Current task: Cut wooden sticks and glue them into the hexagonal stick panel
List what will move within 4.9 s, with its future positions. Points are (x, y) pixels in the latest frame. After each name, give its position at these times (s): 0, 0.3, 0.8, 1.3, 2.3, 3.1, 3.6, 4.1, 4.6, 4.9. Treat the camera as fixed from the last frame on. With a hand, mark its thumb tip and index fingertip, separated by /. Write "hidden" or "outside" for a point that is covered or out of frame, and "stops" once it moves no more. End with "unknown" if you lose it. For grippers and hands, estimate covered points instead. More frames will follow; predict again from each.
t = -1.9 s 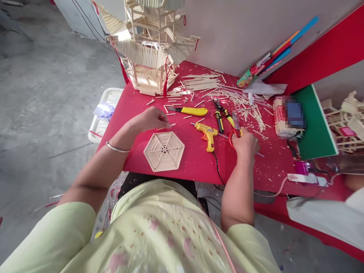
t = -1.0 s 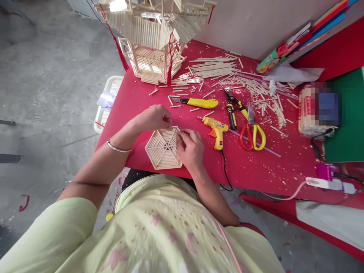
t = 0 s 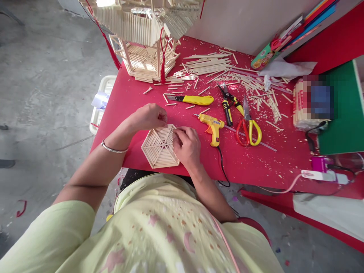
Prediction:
short wooden stick: (169, 125) (169, 124) (169, 125) (169, 125) (169, 126) (169, 125) (168, 125) (164, 124) stops
left hand: (164, 125)/(163, 125) (165, 124)/(165, 125) (164, 126)/(164, 125) (162, 124)/(162, 126) (163, 124)/(163, 125) (162, 123)/(166, 125) (164, 124)/(166, 126) (160, 120)/(160, 125) (158, 123)/(157, 127) (162, 120)/(155, 126)
right hand: (176, 135)/(172, 131) (176, 135)/(172, 131) (175, 135)/(172, 132) (175, 135)/(171, 131) (176, 134)/(174, 127) (177, 129)/(174, 127) (178, 130)/(173, 123) (179, 135)/(169, 124) stops

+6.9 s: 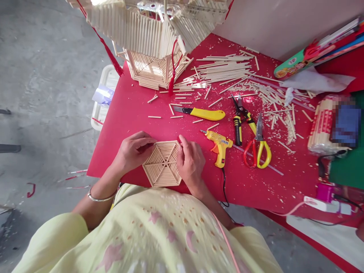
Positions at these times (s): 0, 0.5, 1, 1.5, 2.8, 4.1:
short wooden stick: (166, 142) (165, 142) (165, 142) (164, 143) (156, 138) (160, 128)
left hand: (154, 147)/(157, 144) (153, 146)/(157, 144) (154, 146)/(156, 143) (153, 147)/(155, 145) (159, 139)/(160, 142) (164, 128)/(161, 131)
right hand: (181, 148)/(179, 135) (181, 149)/(176, 140) (181, 149)/(176, 139) (181, 149)/(176, 140) (216, 153)/(220, 144) unknown

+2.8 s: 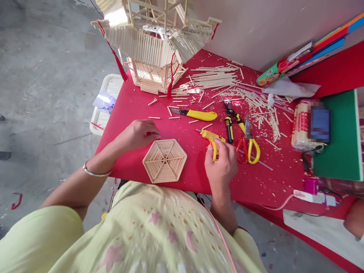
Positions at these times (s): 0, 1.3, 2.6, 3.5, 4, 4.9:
yellow hot glue gun: (213, 140) hidden (183, 140) (197, 141) (199, 143) (203, 144)
short wooden stick: (156, 135) (160, 126) (161, 131) (165, 137) (166, 140) (168, 140)
left hand: (159, 136)/(159, 139) (163, 126)/(161, 130) (163, 131)/(162, 134) (165, 135)/(164, 137) (165, 137)/(165, 139) (163, 138)/(164, 141)

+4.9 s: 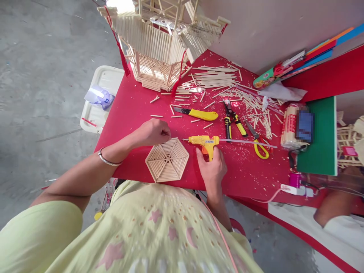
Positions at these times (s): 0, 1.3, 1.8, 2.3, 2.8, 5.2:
red and yellow scissors: (259, 143) (259, 143) (259, 143) (259, 143) (259, 143) (262, 160)
short wooden stick: (171, 139) (163, 139) (163, 140) (171, 139) (173, 140) (173, 137)
left hand: (167, 137)/(167, 140) (160, 137)/(160, 140) (159, 138)/(161, 141) (171, 136)/(173, 137) stops
right hand: (198, 149)/(212, 146) (174, 141)/(169, 138) (174, 141)/(169, 138) (177, 152)/(174, 145) (175, 151)/(173, 144) (247, 160)/(260, 147)

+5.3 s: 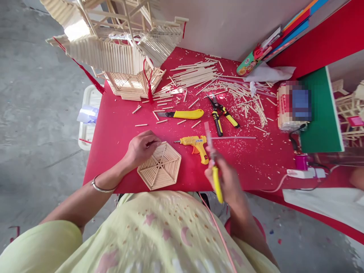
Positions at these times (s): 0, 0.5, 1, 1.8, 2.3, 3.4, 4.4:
red and yellow scissors: (214, 163) (180, 164) (176, 164) (178, 166) (177, 166) (243, 166) (243, 166)
left hand: (159, 141)/(160, 144) (160, 142)/(158, 144) (161, 144)/(158, 146) (166, 148)/(162, 150) (165, 148)/(162, 150) (161, 144)/(158, 145) (161, 143)/(161, 145)
right hand: (208, 166)/(209, 148) (175, 169)/(181, 154) (171, 168)/(176, 156) (173, 167)/(176, 159) (174, 164)/(174, 158) (204, 159)/(205, 151) (175, 161)/(172, 154)

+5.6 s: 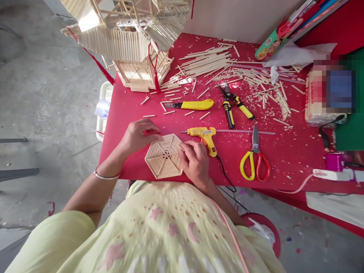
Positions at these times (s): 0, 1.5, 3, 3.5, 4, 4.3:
yellow hot glue gun: (204, 136) (220, 121) (180, 146) (177, 149) (172, 146) (175, 144)
short wooden stick: (159, 136) (163, 130) (158, 124) stops
left hand: (162, 136)/(160, 134) (163, 133)/(162, 134) (160, 126)/(160, 124) (160, 127)/(159, 126) stops
right hand: (182, 152)/(179, 144) (211, 137)/(219, 130) (181, 153)/(182, 148) (180, 155)/(180, 149) (176, 150)/(177, 146) (177, 149)/(179, 144)

